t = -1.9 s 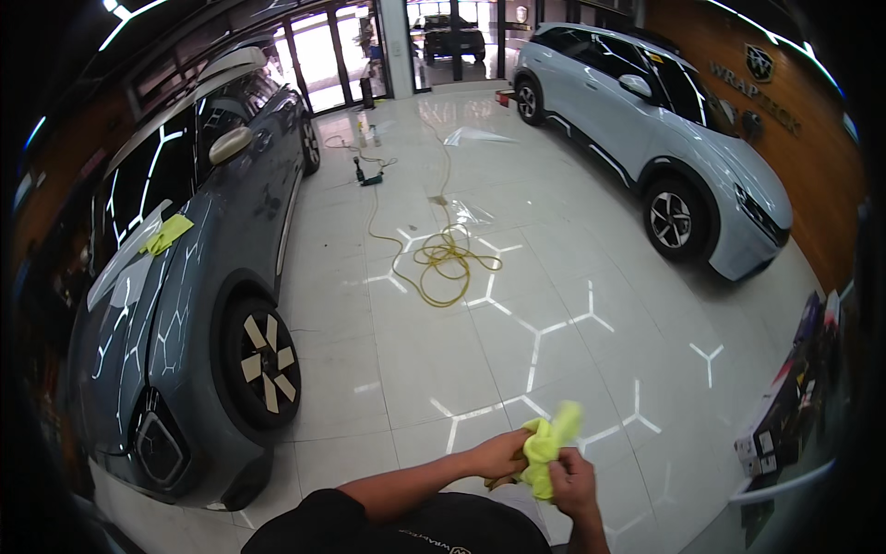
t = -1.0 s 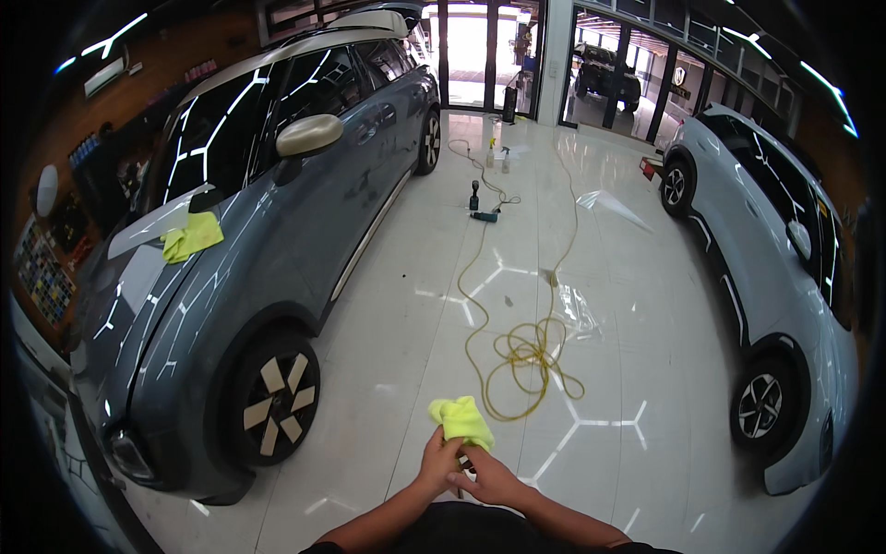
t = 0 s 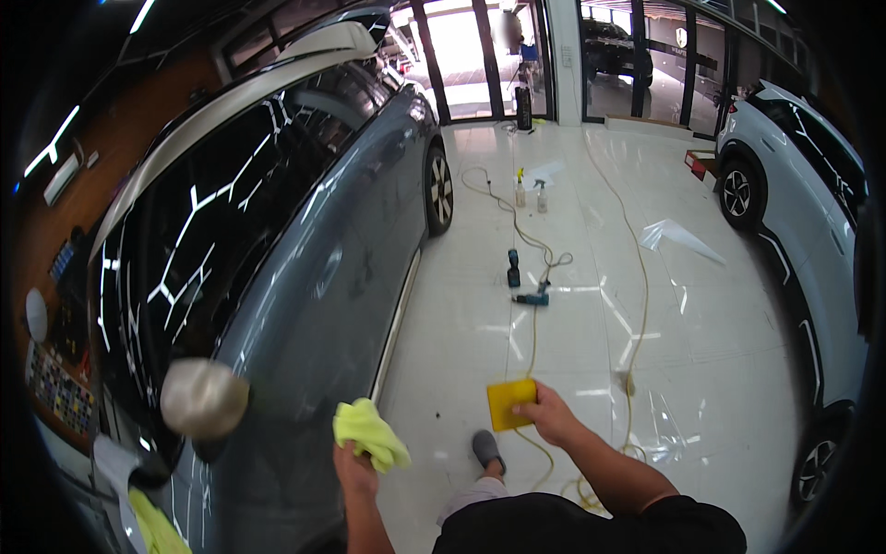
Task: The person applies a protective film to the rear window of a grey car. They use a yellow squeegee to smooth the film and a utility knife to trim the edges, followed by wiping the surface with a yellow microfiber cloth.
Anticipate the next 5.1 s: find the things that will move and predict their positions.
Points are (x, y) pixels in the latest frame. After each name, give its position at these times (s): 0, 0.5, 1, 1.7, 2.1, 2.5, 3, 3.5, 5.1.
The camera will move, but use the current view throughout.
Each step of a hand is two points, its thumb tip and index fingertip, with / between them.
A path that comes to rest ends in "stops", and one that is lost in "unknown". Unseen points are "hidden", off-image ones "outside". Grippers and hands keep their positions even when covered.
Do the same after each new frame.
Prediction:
yellow microfiber cloth: (370, 434) (486, 190) (388, 151) (381, 97) (244, 100) (296, 202) (352, 169) (353, 174) hidden
yellow squeegee: (511, 404) (513, 305) (500, 181) (483, 157) (447, 125) (362, 113) (337, 66) (380, 129) (442, 146)
left hand: (348, 436)/(351, 419) (496, 256)/(504, 270) (367, 146)/(363, 152) (388, 90)/(386, 91) (310, 73)/(310, 59) (327, 149)/(316, 155) (364, 166)/(352, 158) (365, 160)/(353, 155) unknown
right hand: (513, 408)/(507, 389) (509, 268)/(506, 260) (493, 156)/(491, 152) (475, 137)/(474, 136) (443, 113)/(439, 112) (371, 107)/(365, 102) (335, 69)/(329, 67) (385, 117)/(377, 114) (420, 75)/(417, 76)

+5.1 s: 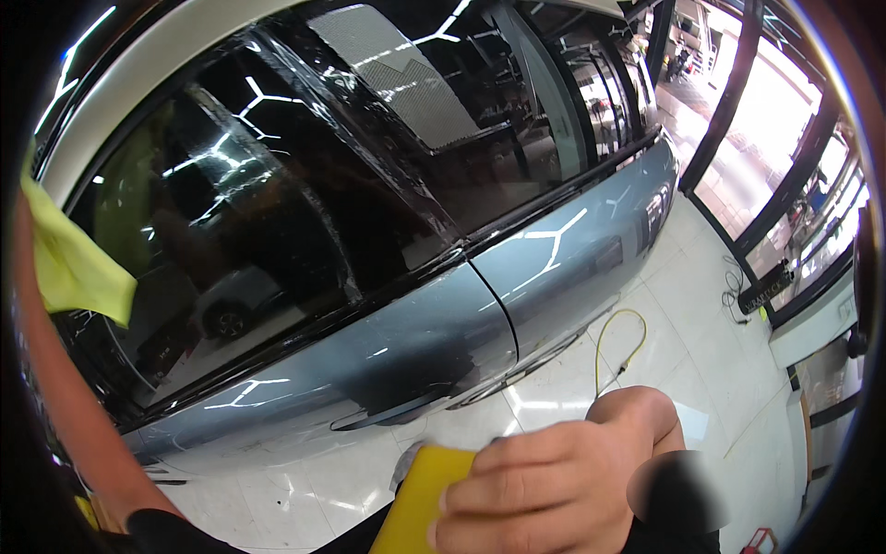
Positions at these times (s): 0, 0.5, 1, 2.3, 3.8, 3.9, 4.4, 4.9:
yellow squeegee: (429, 501) (464, 532) stops
spray bottle with grey trigger: (612, 486) (612, 486) (612, 486) (612, 486) (493, 461) (442, 430) (449, 402) (474, 409)
right hand: (475, 544)/(438, 540) (553, 450)/(556, 450) (557, 460)/(558, 446) (594, 501)/(600, 497) (477, 430)/(477, 383) (433, 408)/(419, 356) (423, 348)/(424, 286) (444, 338)/(456, 278)

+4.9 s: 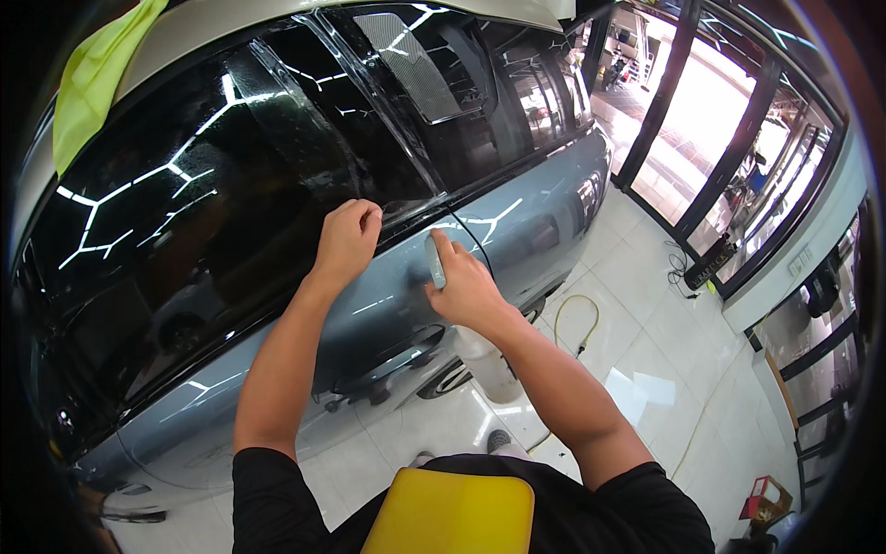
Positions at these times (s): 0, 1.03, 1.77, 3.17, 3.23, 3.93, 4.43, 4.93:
yellow squeegee: (450, 515) (450, 515) (450, 515) (398, 206) (392, 199) (387, 223) (423, 158) (417, 222)
spray bottle with grey trigger: (473, 337) (571, 443) (657, 379) hidden hidden hidden hidden hidden
left hand: (376, 213)/(376, 215) (431, 494)/(420, 496) (451, 439)/(441, 435) (375, 272)/(360, 257) (373, 271)/(365, 256) (368, 271)/(362, 247) (362, 274)/(359, 248) (375, 260)/(365, 245)
right hand: (434, 285)/(440, 232) (573, 451)/(577, 450) (653, 349)/(650, 324) (419, 203)/(395, 194) (413, 197)/(390, 184) (400, 216)/(373, 208) (427, 164)/(411, 149) (436, 206)/(417, 200)

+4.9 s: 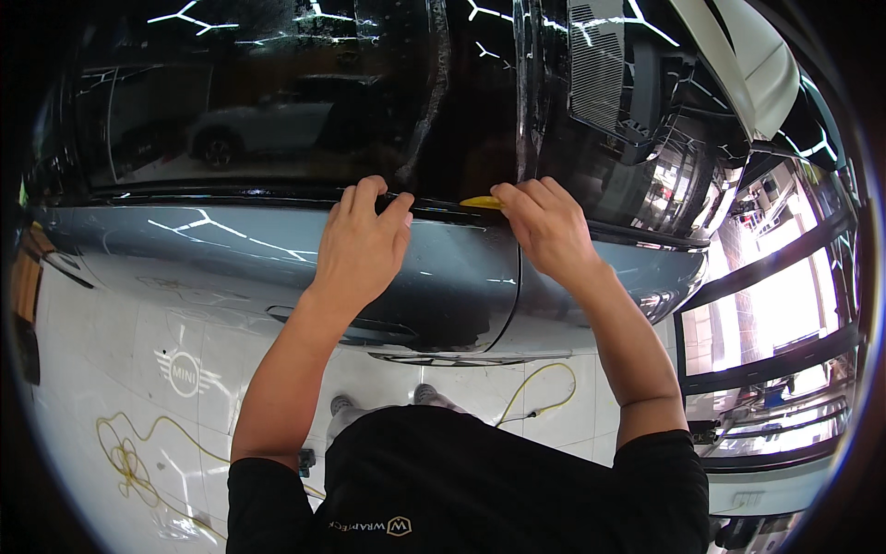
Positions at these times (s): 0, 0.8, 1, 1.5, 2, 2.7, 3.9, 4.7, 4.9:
yellow squeegee: (486, 202) (471, 28) hidden (365, 344) (467, 511) (571, 413) stops
slim silver utility knife: hidden hidden hidden hidden hidden (539, 441) (460, 196) (455, 196) (452, 196)
left hand: (404, 220)/(406, 196) (404, 227)/(406, 204) (415, 232)/(414, 208) (343, 331)/(342, 299) outside (388, 221)/(383, 203) (385, 219)/(386, 197) stops
right hand: (514, 213)/(499, 192) (500, 37)/outside unknown

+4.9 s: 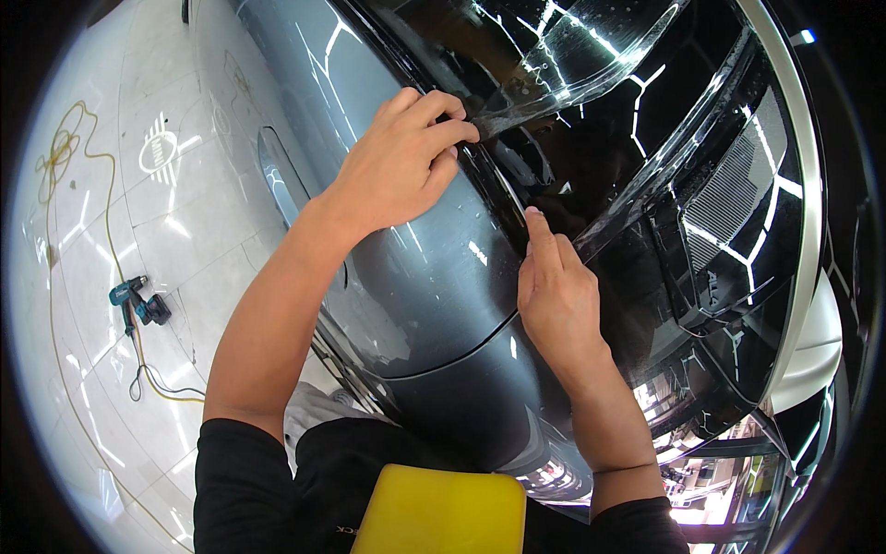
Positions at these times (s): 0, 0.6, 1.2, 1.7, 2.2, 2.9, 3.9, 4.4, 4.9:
slim silver utility knife: (515, 201) (515, 197) (518, 192) (532, 214) (535, 216) (551, 240) (569, 272) (574, 281) (578, 290)
left hand: (443, 149)/(464, 138) (439, 147)/(460, 137) (438, 145)/(463, 133) (443, 143)/(463, 131) (451, 165)/(476, 148) (468, 191)/(494, 173) (484, 213)/(513, 198) (494, 232)/(521, 215) (516, 252)/(529, 228)
right hand: (527, 256)/(533, 210) (527, 256)/(532, 208) (536, 254)/(535, 203) (551, 273)/(546, 224) (560, 270)/(552, 225) (571, 294)/(566, 252) (587, 322)/(582, 282) (591, 324)/(586, 290) (593, 333)/(589, 297)

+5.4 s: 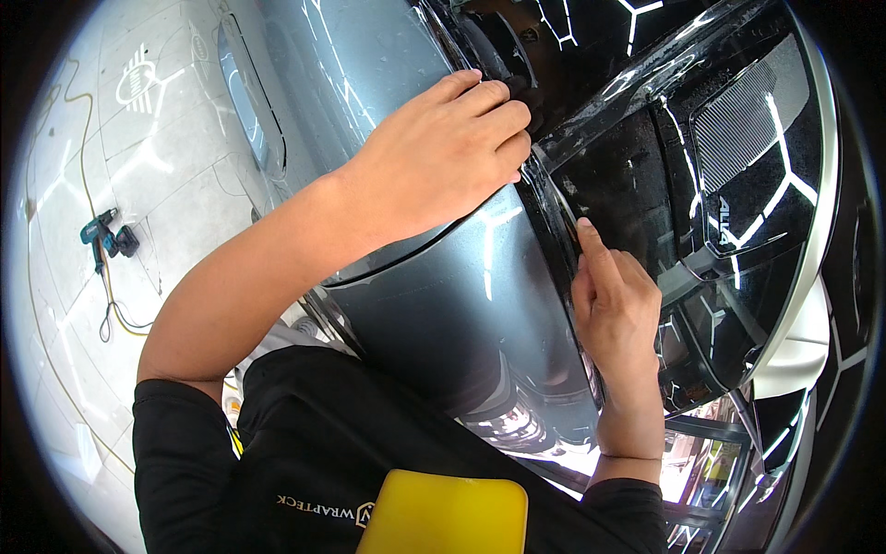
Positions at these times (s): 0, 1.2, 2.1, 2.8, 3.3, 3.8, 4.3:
yellow squeegee: (446, 515) (446, 515) (446, 515) (446, 515) (446, 515) (446, 515) (96, 284)
slim silver utility knife: (570, 212) (571, 211) (545, 164) (547, 172) (536, 223) (159, 192) (125, 117)
strip of clear film: hidden hidden (502, 153) (451, 94) (201, 5) hidden hidden
left hand: (502, 176)/(517, 141) (498, 173)/(525, 160) (493, 183)/(516, 167) (391, 114)/(408, 111) (140, 32)/(138, 36) (149, 202)/(166, 212) (121, 128)/(126, 137)
right hand: (588, 263)/(583, 220) (593, 275)/(596, 229) (527, 180)/(534, 203) (532, 190)/(535, 202) (502, 280)/(525, 235) (146, 223)/(182, 178) unknown

